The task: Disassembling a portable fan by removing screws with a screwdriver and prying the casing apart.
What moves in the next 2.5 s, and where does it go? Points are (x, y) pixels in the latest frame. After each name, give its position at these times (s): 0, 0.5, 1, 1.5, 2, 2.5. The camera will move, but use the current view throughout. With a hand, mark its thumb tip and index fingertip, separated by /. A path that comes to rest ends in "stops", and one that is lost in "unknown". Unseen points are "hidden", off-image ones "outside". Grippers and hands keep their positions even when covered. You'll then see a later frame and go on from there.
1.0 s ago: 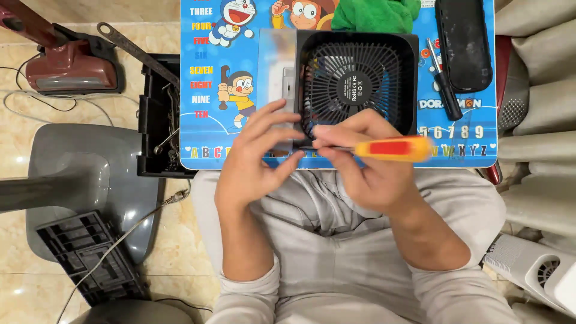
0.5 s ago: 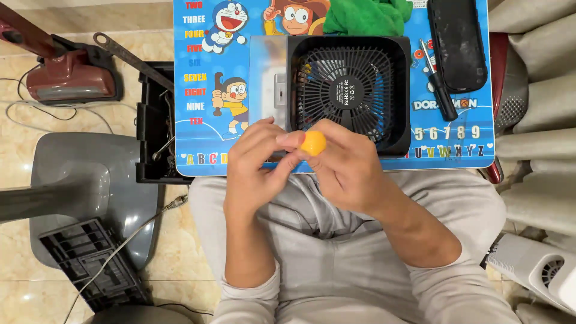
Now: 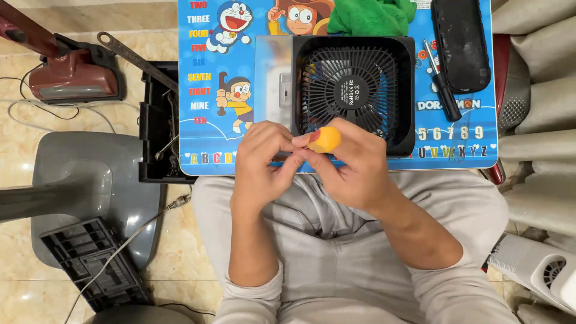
yellow and red screwdriver: (322, 140) (314, 139) (314, 126) (295, 133) (292, 139) (289, 144)
left hand: (312, 144)/(298, 154) (308, 144)/(292, 155) (307, 142)/(295, 152) (297, 154)/(289, 150) (292, 156)/(291, 139) (297, 155)/(293, 145)
right hand: (304, 139)/(300, 143) (304, 136)/(297, 157) (299, 139)/(295, 139) (276, 142)/(289, 108) (298, 153)/(293, 137) (299, 146)/(281, 132)

